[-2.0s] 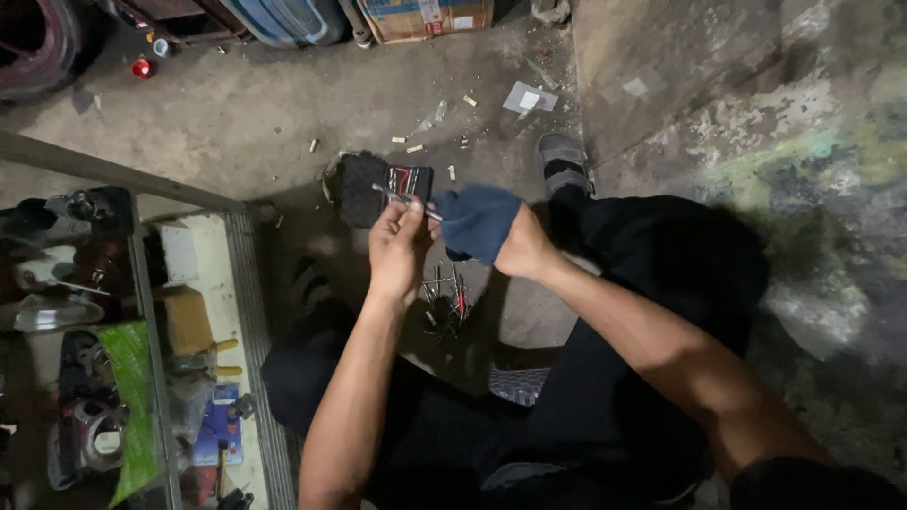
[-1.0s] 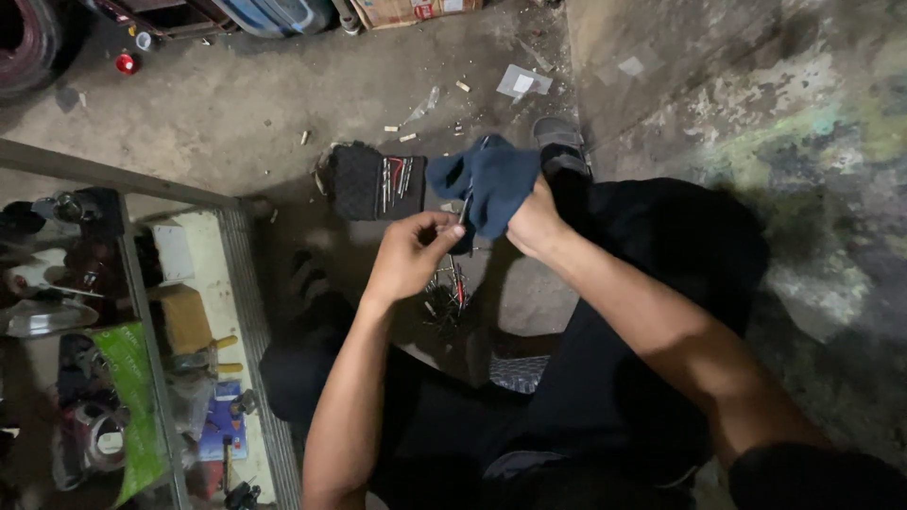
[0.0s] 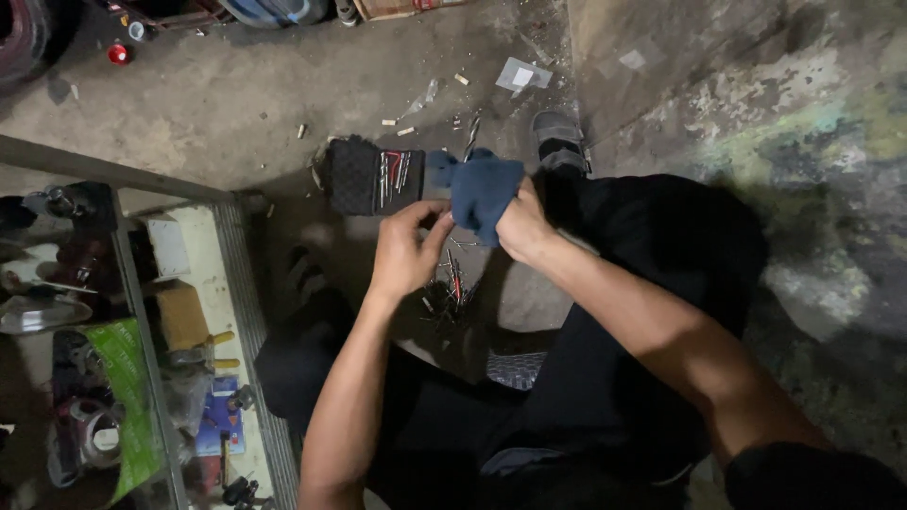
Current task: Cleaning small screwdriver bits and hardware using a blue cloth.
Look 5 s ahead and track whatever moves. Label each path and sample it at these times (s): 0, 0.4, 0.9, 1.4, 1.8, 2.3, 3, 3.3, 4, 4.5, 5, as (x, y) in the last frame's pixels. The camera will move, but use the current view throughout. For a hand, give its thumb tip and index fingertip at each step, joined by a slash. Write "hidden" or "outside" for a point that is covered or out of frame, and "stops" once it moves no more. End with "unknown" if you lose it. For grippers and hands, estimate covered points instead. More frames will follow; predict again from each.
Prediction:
blue cloth: (479, 193) (476, 188) (482, 180) (492, 172) (467, 200) (460, 210) (460, 215) (464, 204) (453, 229) (454, 228) (454, 221)
long metal drill bit: (462, 164) (458, 172) (456, 178) (431, 195) (396, 198) (376, 188) (387, 193) (390, 191) (413, 187) (411, 203) (420, 210)
left hand: (451, 216)/(446, 206) (455, 219)/(451, 211) (441, 217)/(448, 223) (410, 193)/(428, 221) (400, 198)/(403, 199) (378, 186)/(390, 181) (390, 189)/(406, 187) (390, 188)/(406, 189) (416, 204)/(407, 182) (404, 195)/(402, 177) (408, 199)/(409, 178)
right hand: (478, 173)/(466, 184) (469, 173)/(458, 179) (473, 162)/(466, 172) (489, 150)/(485, 164) (446, 202)/(443, 207) (436, 221)/(433, 217) (446, 209)/(437, 208) (460, 190)/(445, 195) (441, 234)/(438, 235) (445, 231)/(434, 217) (439, 236)/(434, 221)

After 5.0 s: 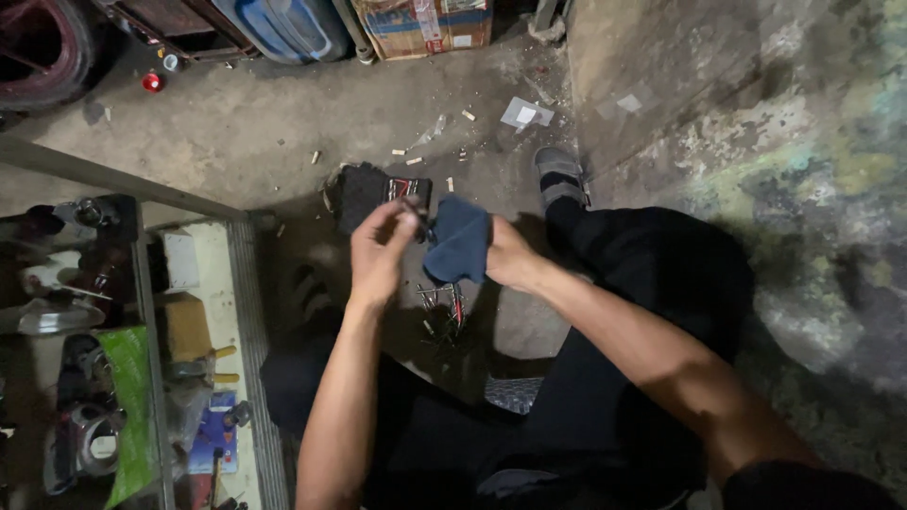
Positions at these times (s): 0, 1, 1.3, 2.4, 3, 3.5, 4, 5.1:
blue cloth: (458, 241) (465, 242) (462, 245) (473, 207) (479, 213) (516, 175) (506, 190) (449, 246)
long metal drill bit: (427, 229) (439, 230) (439, 231) (455, 211) (462, 227) (457, 213) (418, 215) (414, 220)
left hand: (416, 218)/(418, 200) (426, 223)/(425, 205) (429, 223)/(428, 208) (450, 233)/(448, 231) (459, 240)/(463, 239) (441, 244)/(440, 227) (411, 225)/(406, 212) (416, 219)/(411, 228)
right hand: (443, 254)/(439, 240) (459, 231)/(448, 210) (455, 234)/(445, 216) (470, 214)/(462, 201) (487, 198)/(474, 206) (536, 142)/(507, 145) (533, 179)/(508, 180) (452, 234)/(454, 236)

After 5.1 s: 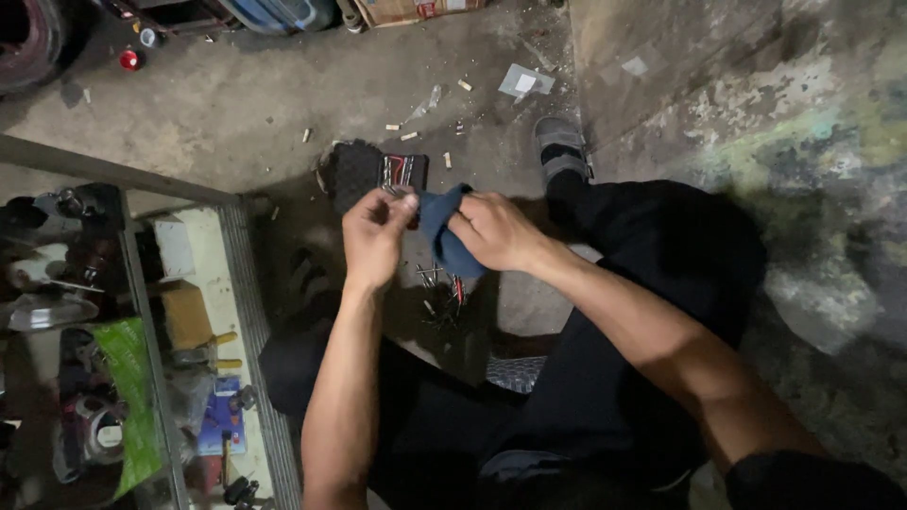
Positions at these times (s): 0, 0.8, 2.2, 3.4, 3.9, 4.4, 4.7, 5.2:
blue cloth: (445, 228) (445, 227) (445, 223) (448, 243) (447, 256) (460, 205) (458, 208) (464, 196)
long metal drill bit: (408, 201) (392, 183) (397, 195) (420, 218) (435, 216) (459, 176) (460, 181) (467, 183)
left hand: (410, 200)/(405, 210) (401, 186)/(399, 168) (393, 191)/(406, 183) (417, 202)/(412, 187) (424, 214)/(424, 202) (424, 207)/(428, 203) (426, 207)/(423, 201) (434, 212)/(426, 203)
right hand: (448, 216)/(451, 218) (449, 215)/(453, 218) (451, 225)/(441, 215) (447, 235)/(436, 234) (451, 248)/(451, 246) (470, 191)/(456, 186) (466, 195)/(456, 186) (468, 188)/(458, 187)

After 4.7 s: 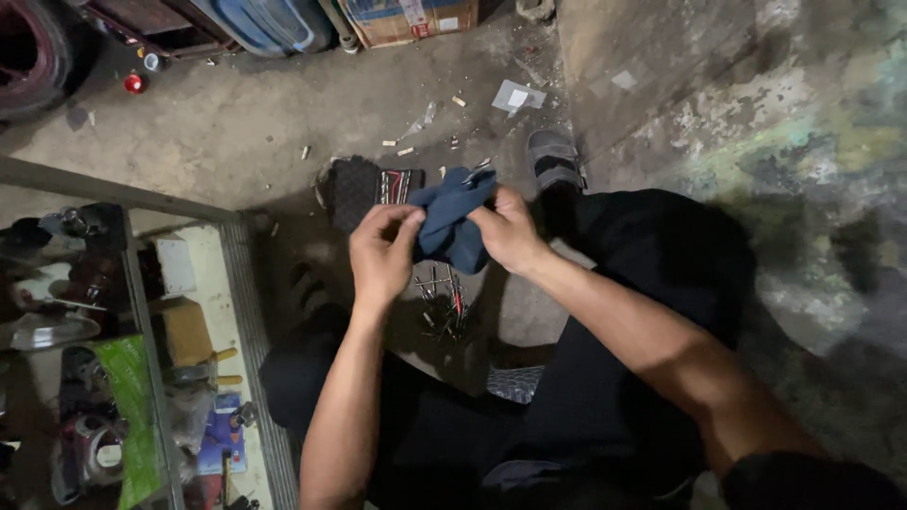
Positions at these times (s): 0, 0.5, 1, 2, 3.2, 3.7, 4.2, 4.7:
blue cloth: (452, 217) (457, 205) (461, 211) (483, 193) (457, 215) (460, 233) (478, 206) (457, 251)
long metal drill bit: (453, 190) (460, 192) (459, 184) (468, 190) (383, 206) (393, 212) (384, 208) (402, 207)
left hand: (421, 216)/(418, 210) (428, 220)/(421, 211) (433, 221)/(425, 212) (444, 221)/(456, 224) (383, 201)/(401, 209) (394, 206)/(416, 217) (386, 205)/(408, 216) (413, 214)/(416, 212)
right hand: (460, 204)/(450, 195) (461, 197)/(452, 196) (474, 198)/(462, 193) (504, 160)/(478, 163) (459, 206)/(446, 202) (449, 234)/(441, 234) (474, 184)/(470, 201) (444, 249)/(447, 253)

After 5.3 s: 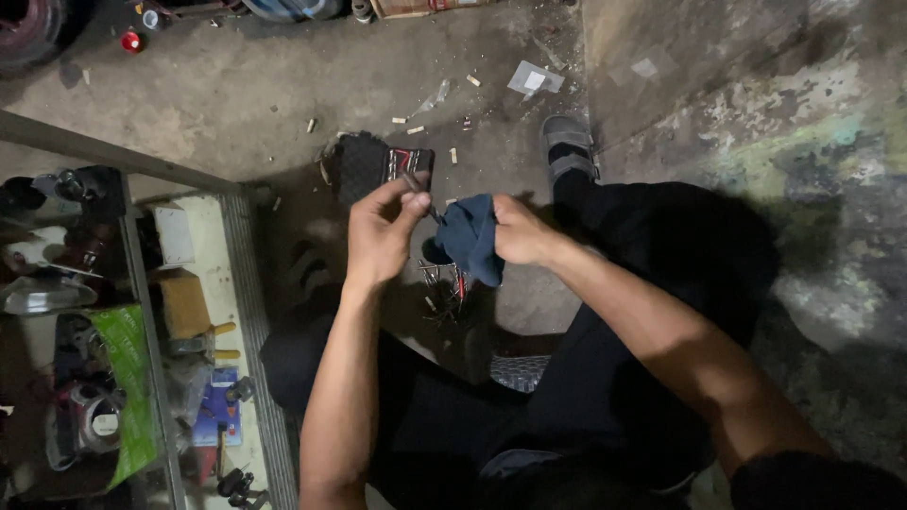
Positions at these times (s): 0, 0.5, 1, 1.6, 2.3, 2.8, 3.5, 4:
blue cloth: (468, 238) (469, 235) (474, 240) (478, 211) (511, 158) (467, 240) (469, 228) (503, 226)
long metal drill bit: (425, 201) (434, 211) (445, 213) (454, 193) (429, 205) (431, 204) (421, 205) (439, 185)
left hand: (425, 198)/(423, 187) (420, 196)/(421, 181) (431, 203)/(434, 189) (443, 200)/(441, 193) (423, 219)/(419, 201) (441, 217)/(433, 217) (421, 196)/(422, 194) (436, 180)/(440, 180)
right hand: (458, 230)/(459, 237) (456, 229)/(455, 234) (464, 228)/(455, 227) (471, 204)/(461, 202) (505, 159)/(498, 138) (460, 226)/(452, 224) (464, 230)/(462, 225) (501, 229)/(497, 237)

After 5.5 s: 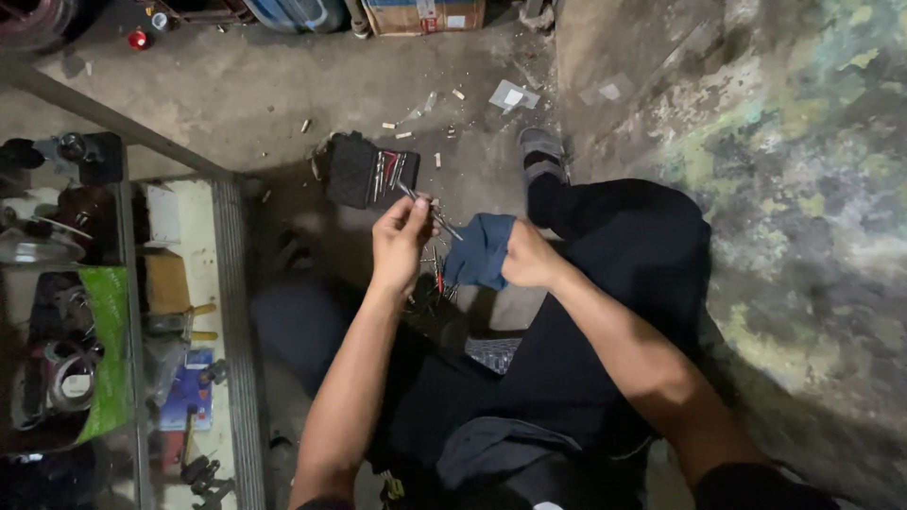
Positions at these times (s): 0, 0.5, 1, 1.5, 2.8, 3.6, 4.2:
blue cloth: (479, 251) (464, 239) (458, 244) (468, 216) (472, 201) (484, 189) (480, 191)
long metal drill bit: (429, 211) (421, 217) (431, 222) (454, 194) (455, 211) (451, 213) (445, 211)
left hand: (421, 202)/(431, 201) (414, 208)/(425, 202) (434, 229)/(429, 215) (448, 232)/(437, 229) (450, 229)/(452, 229) (435, 223)/(443, 237) (431, 220)/(438, 239)
right hand: (477, 248)/(476, 249) (457, 237)/(457, 239) (447, 234)/(448, 242) (463, 210)/(464, 214) (470, 183)/(465, 193) (486, 173)/(485, 190) (472, 191)/(469, 183)

